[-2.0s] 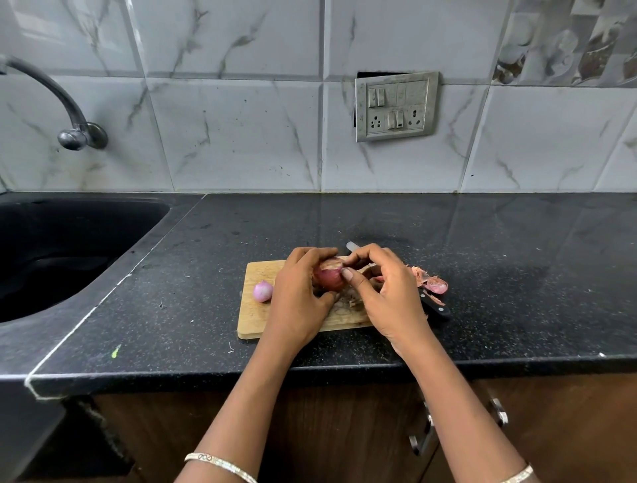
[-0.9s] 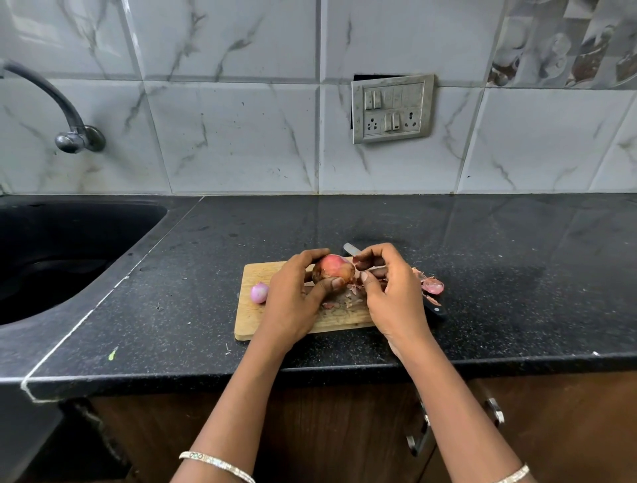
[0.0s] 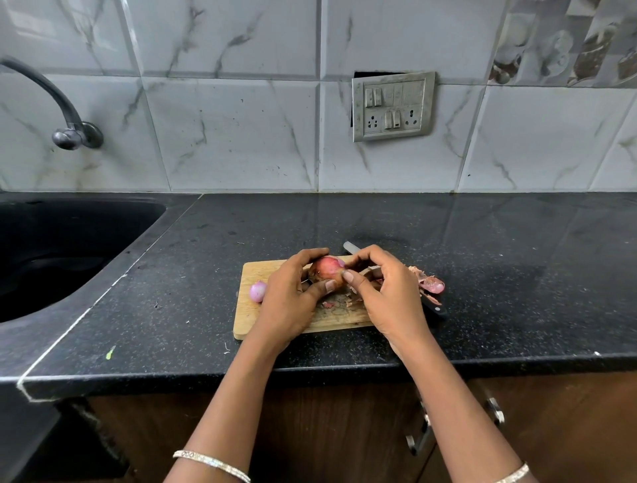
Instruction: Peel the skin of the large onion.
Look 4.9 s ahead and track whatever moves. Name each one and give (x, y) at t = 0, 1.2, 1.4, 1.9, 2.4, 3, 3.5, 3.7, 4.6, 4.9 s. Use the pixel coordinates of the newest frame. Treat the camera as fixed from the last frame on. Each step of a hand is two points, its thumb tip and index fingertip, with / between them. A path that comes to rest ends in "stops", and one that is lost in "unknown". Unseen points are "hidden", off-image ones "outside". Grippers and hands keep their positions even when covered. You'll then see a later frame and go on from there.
right hand: (343, 272)/(347, 264) (359, 277)/(352, 261) (339, 275)/(344, 264) (340, 276)/(343, 273) (342, 270)/(344, 264) (348, 273)/(346, 272) (349, 275)/(347, 260) (339, 275)/(345, 267) stops

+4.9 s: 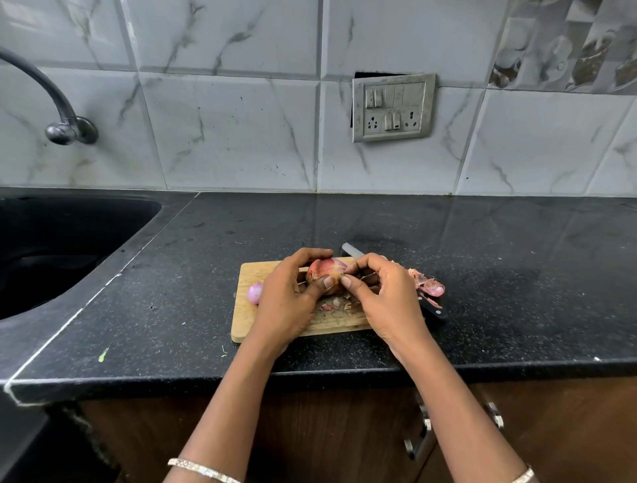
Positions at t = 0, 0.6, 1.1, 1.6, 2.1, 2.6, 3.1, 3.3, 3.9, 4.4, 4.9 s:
left hand: (333, 277)/(331, 252) (335, 277)/(330, 251) (332, 275)/(327, 254) (334, 274)/(324, 252) (341, 280)/(322, 256) (337, 287)/(330, 256) (338, 290)/(325, 260) (338, 289)/(323, 260) (341, 287)/(317, 259) (344, 294)/(311, 262) (338, 295)/(313, 263)
right hand: (342, 277)/(345, 273) (360, 280)/(354, 267) (340, 279)/(347, 273) (344, 281)/(347, 276) (347, 273)/(345, 259) (345, 276)/(346, 260) (350, 277)/(347, 261) (343, 277)/(346, 261) (342, 280)/(345, 263) (344, 277)/(341, 267) (354, 271)/(354, 271)

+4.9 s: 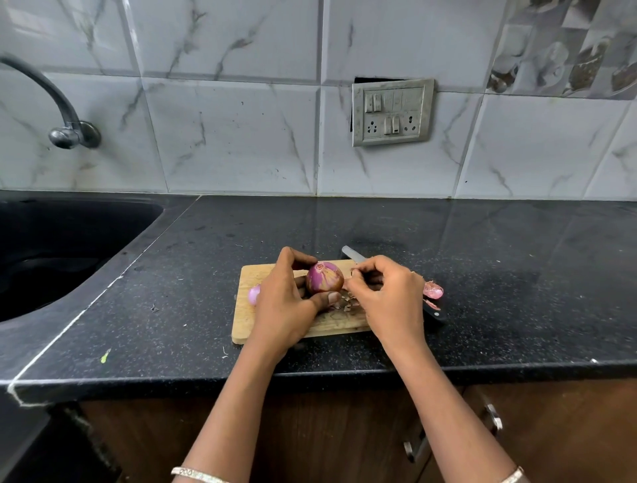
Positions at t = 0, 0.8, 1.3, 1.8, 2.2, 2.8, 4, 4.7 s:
left hand: (337, 297)/(313, 266) (336, 298)/(319, 264) (339, 297)/(318, 262) (341, 298)/(324, 262) (335, 302)/(331, 262) (338, 289)/(333, 259) stops
right hand: (354, 273)/(354, 273) (340, 272)/(337, 264) (351, 276)/(343, 275) (348, 277)/(344, 276) (357, 272)/(355, 274) (363, 269)/(364, 271) (346, 273)/(340, 271) (347, 274)/(341, 270)

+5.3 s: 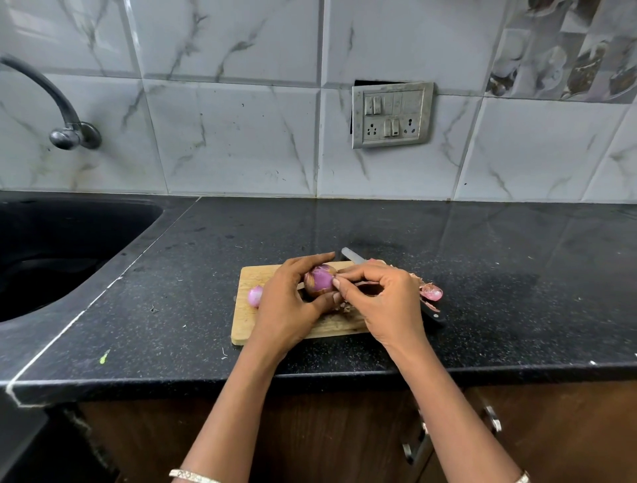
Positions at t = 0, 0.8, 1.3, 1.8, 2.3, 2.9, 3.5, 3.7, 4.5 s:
left hand: (344, 294)/(336, 252) (336, 294)/(328, 253) (339, 298)/(328, 263) (337, 294)/(327, 261) (346, 299)/(326, 260) (345, 290)/(331, 256) (343, 292)/(327, 262) (339, 296)/(328, 263) (343, 303)/(328, 268)
right hand: (339, 280)/(338, 278) (355, 276)/(351, 253) (342, 274)/(344, 264) (356, 277)/(345, 267) (345, 276)/(345, 275) (354, 268)/(355, 270) (362, 270)/(364, 273) (368, 269)/(369, 269) (347, 271)/(342, 271)

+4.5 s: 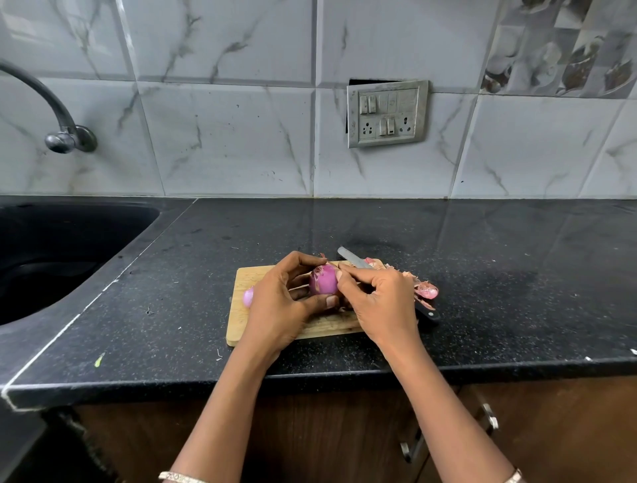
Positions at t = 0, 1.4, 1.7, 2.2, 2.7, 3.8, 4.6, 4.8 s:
left hand: (337, 302)/(323, 268) (343, 293)/(333, 259) (344, 283)/(325, 261) (329, 293)/(326, 260) (330, 293)/(328, 262) (329, 291)/(325, 261) (335, 296)/(323, 263) (334, 297)/(326, 263)
right hand: (342, 271)/(337, 270) (360, 271)/(359, 270) (355, 268)/(353, 271) (359, 275)/(359, 251) (338, 275)/(337, 264) (339, 275)/(338, 267) (348, 277)/(351, 278) (355, 272)/(357, 275)

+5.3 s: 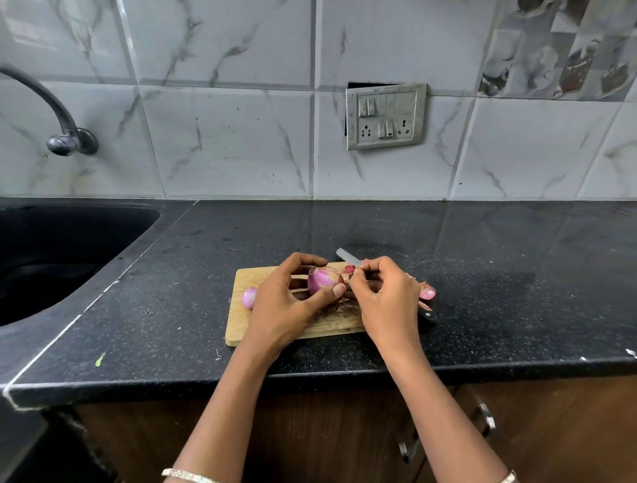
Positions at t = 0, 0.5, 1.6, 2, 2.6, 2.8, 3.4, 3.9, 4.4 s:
left hand: (344, 286)/(327, 263) (334, 294)/(321, 264) (334, 299)/(324, 268) (334, 299)/(323, 268) (330, 294)/(322, 265) (327, 287)/(319, 260) (318, 270)/(314, 254) (323, 273)/(318, 262) (325, 270)/(315, 267)
right hand: (353, 270)/(357, 272) (346, 272)/(352, 260) (343, 278)/(342, 278) (346, 279)/(349, 281) (346, 274)/(346, 275) (347, 281)/(348, 268) (328, 286)/(331, 264) (334, 282)/(329, 263) (332, 289)/(326, 263)

